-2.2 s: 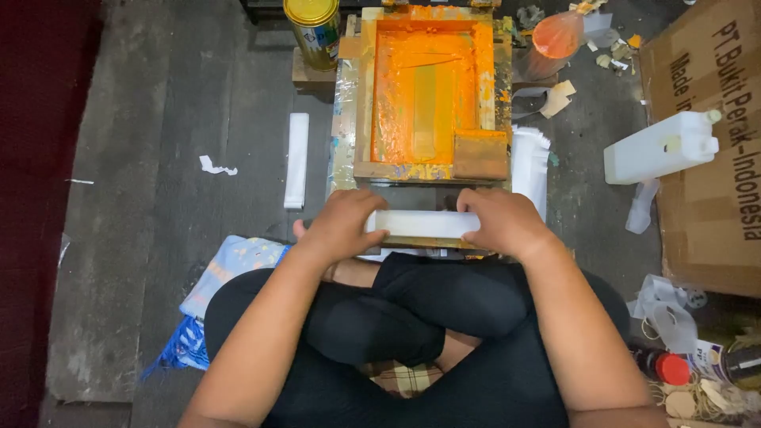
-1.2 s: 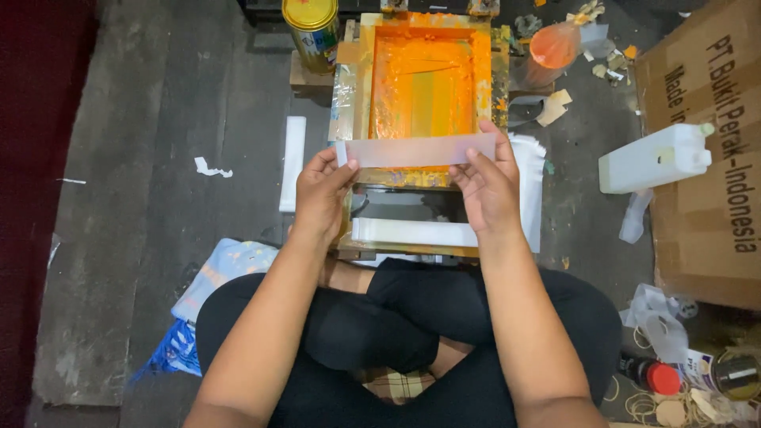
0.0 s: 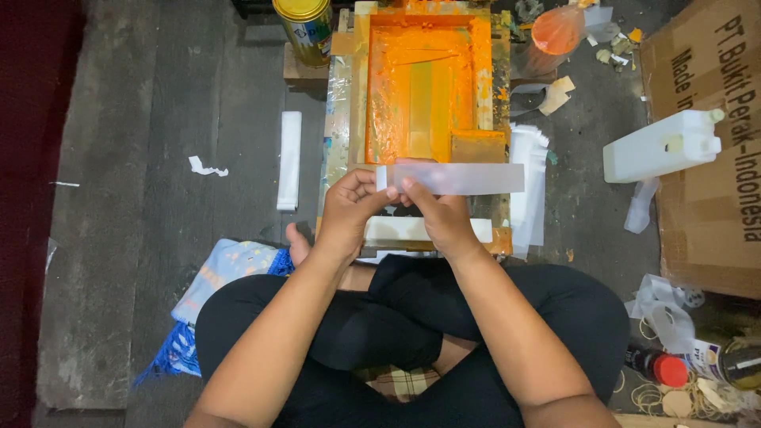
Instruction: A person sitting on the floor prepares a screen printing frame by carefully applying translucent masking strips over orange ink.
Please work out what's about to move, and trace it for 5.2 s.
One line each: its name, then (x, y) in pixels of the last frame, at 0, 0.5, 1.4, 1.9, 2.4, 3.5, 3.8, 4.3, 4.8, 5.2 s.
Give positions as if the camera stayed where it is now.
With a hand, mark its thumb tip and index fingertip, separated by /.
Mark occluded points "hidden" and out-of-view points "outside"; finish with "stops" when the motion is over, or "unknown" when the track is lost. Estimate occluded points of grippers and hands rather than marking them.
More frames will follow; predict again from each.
translucent plastic strip: (451, 178) (449, 180) (446, 172) (425, 163) (402, 154) (356, 174) (354, 177) (354, 176) (369, 171) (388, 162)
left hand: (398, 190)/(385, 180) (390, 187)/(379, 178) (377, 176)/(367, 166) (356, 165)/(348, 156) (336, 160)/(331, 147) (392, 186)/(382, 151) (398, 189)/(386, 157) (393, 182)/(380, 160) (380, 174)/(369, 156) (366, 166)/(353, 150)
right hand: (404, 181)/(404, 184) (410, 174)/(406, 163) (424, 169)/(420, 150) (433, 163)/(432, 144) (449, 154)/(446, 136) (415, 182)/(406, 156) (403, 196)/(397, 168) (412, 191)/(403, 164) (441, 177)/(437, 149) (462, 166)/(462, 144)

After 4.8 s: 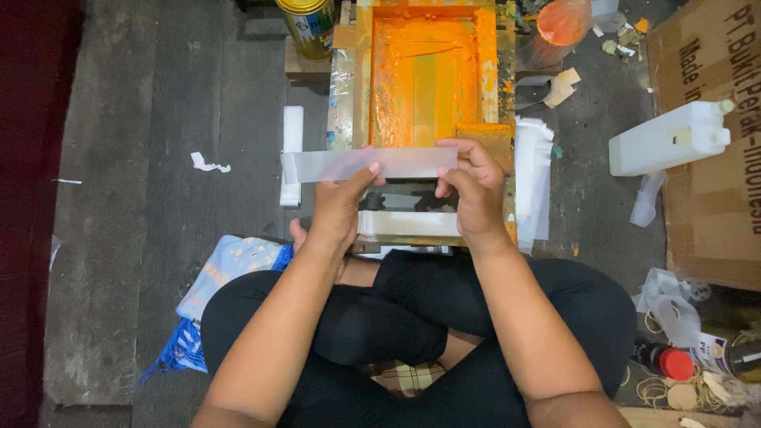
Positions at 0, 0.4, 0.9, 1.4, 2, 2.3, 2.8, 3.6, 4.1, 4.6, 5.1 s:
translucent plastic strip: (370, 164) (389, 156) (416, 146) (415, 144) (422, 144) (423, 143) (461, 173) (465, 182) (459, 175) (438, 168) (410, 157)
left hand: (381, 168)/(370, 150) (366, 160)/(354, 143) (342, 150)/(334, 138) (339, 148)/(335, 144) (347, 156)/(340, 136) (350, 155)/(339, 136) (386, 176)/(376, 157) (398, 181)/(389, 162) (384, 174)/(378, 155) (364, 166)/(358, 145) (335, 161)/(329, 138)
right hand: (442, 170)/(439, 142) (464, 159)/(464, 137) (493, 151)/(496, 131) (497, 144)/(493, 132) (484, 142)/(498, 132) (480, 143)/(495, 117) (417, 173)/(420, 147) (411, 176)/(403, 160) (420, 171)/(413, 150) (426, 168)/(422, 149) (441, 158)/(440, 137)

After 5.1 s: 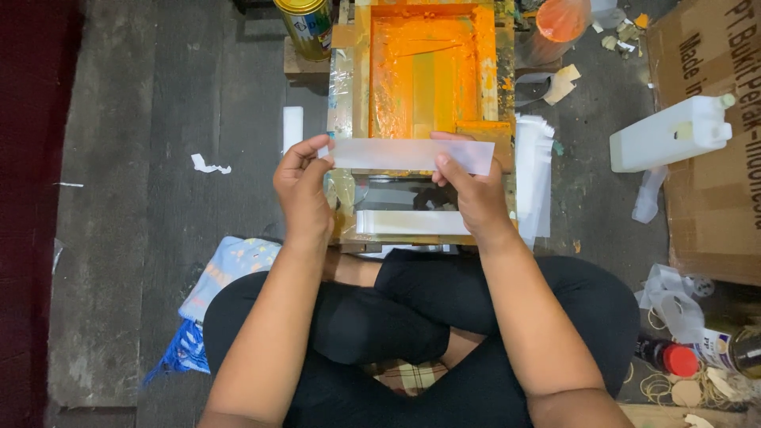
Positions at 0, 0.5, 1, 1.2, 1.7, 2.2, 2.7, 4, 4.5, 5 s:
translucent plastic strip: (407, 155) (386, 147) (381, 146) (373, 153) (345, 171) (360, 160) (392, 145) (386, 147) (453, 140) (464, 158)
left hand: (332, 159)/(325, 136) (312, 152)/(304, 135) (301, 140)/(302, 115) (352, 156)/(353, 125) (406, 180)/(412, 177) (383, 166)/(397, 171) (354, 151)/(364, 163) (325, 135)/(327, 128) (385, 179)/(383, 175) (421, 228)/(427, 211)
right hand: (438, 155)/(437, 133) (455, 148)/(450, 129) (459, 147)/(450, 132) (450, 154)/(441, 139) (414, 176)/(406, 158) (432, 166)/(427, 148) (466, 148)/(462, 130) (432, 163)/(439, 155) (497, 119)/(497, 121) (489, 118)/(475, 109)

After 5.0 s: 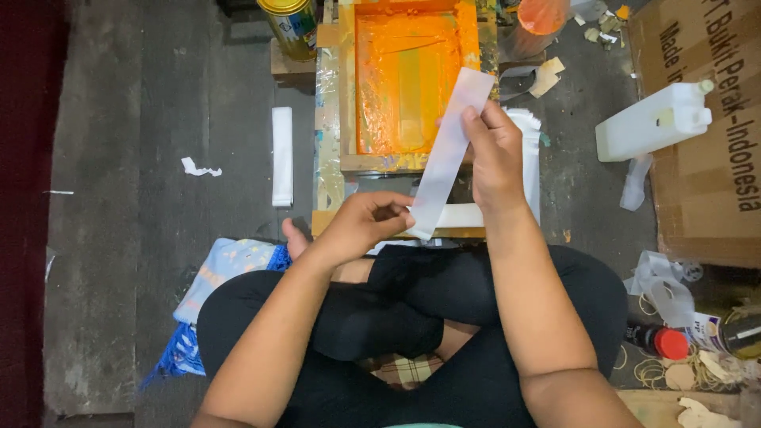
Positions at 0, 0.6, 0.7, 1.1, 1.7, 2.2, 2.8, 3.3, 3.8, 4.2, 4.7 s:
translucent plastic strip: (449, 152) (395, 216) (394, 219) (383, 198) (388, 125) (406, 121) (403, 123) (401, 121) hidden hidden hidden
wooden printing screen with orange ink: (410, 84) (412, 81) (412, 78) (408, 31) (392, 24) (399, 21) (397, 22) (394, 27) (405, 70) (405, 77) (397, 72)
wooden squeegee: hidden (454, 136) (460, 127) (478, 53) (476, 19) (477, 20) (474, 19) (470, 24) (460, 113) (459, 128) (441, 122)
left hand: (410, 223)/(415, 207) (363, 244)/(378, 220) (359, 247)/(374, 224) (363, 214)/(380, 193) (391, 178)/(386, 166) (417, 200)/(403, 167) (418, 203)/(404, 169) (414, 190)/(407, 162) (377, 144)/(352, 112) (385, 174)/(354, 137) (379, 179)/(354, 143)
right hand: (472, 112)/(458, 103) (444, 172)/(447, 126) (443, 167)/(448, 130) (459, 92)/(466, 41) (440, 77)/(438, 41) (441, 76)/(439, 42) (440, 77)/(438, 43) (438, 85)/(440, 43) (437, 164)/(430, 106) (436, 171)/(435, 99) (446, 143)/(432, 113)

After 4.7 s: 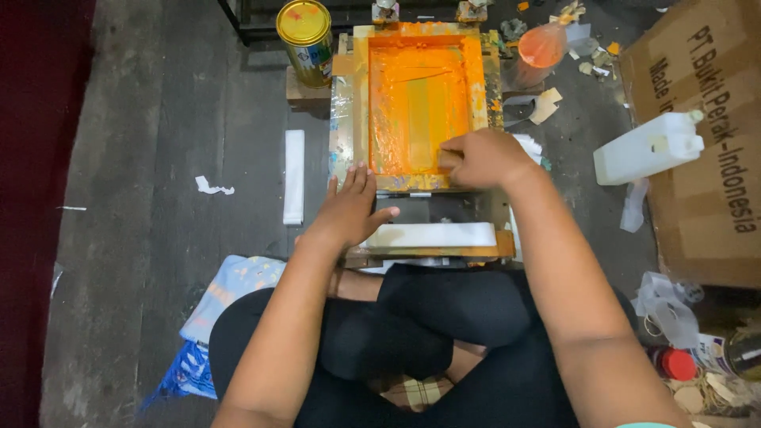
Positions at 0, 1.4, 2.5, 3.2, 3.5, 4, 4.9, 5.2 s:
wooden squeegee: (460, 160) (426, 145) (427, 169) (428, 117) (428, 148) (430, 174) (431, 154) (433, 183)
right hand: (459, 177)/(445, 150) (427, 153)/(417, 144) (430, 178)/(421, 173) (426, 128)/(416, 108) (429, 161)/(418, 129) (432, 186)/(416, 167) (427, 170)/(417, 139) (433, 198)/(415, 167)

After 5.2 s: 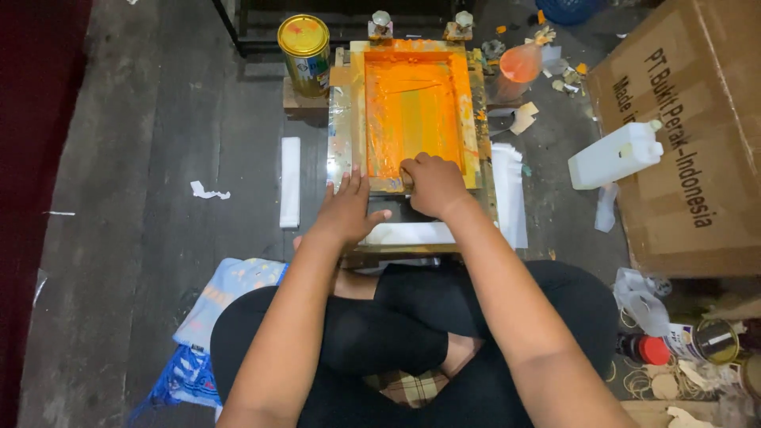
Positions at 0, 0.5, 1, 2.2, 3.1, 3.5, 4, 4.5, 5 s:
wooden squeegee: (422, 180) (420, 168) (417, 141) (419, 115) (425, 172) (425, 131) (422, 145) (422, 172) (421, 117)
left hand: (388, 213)/(363, 178) (388, 208)/(364, 174) (394, 196)/(365, 164) (392, 190)/(365, 159) (391, 203)/(365, 168) (393, 192)/(365, 159) (391, 188)/(363, 155) (387, 204)/(363, 170) (389, 191)/(362, 158)
right hand: (423, 193)/(405, 166) (422, 172)/(409, 166) (413, 148)/(409, 139) (410, 120)/(416, 117) (426, 181)/(413, 162) (436, 138)/(419, 127) (422, 161)/(410, 133) (428, 186)/(408, 157) (417, 126)/(420, 122)

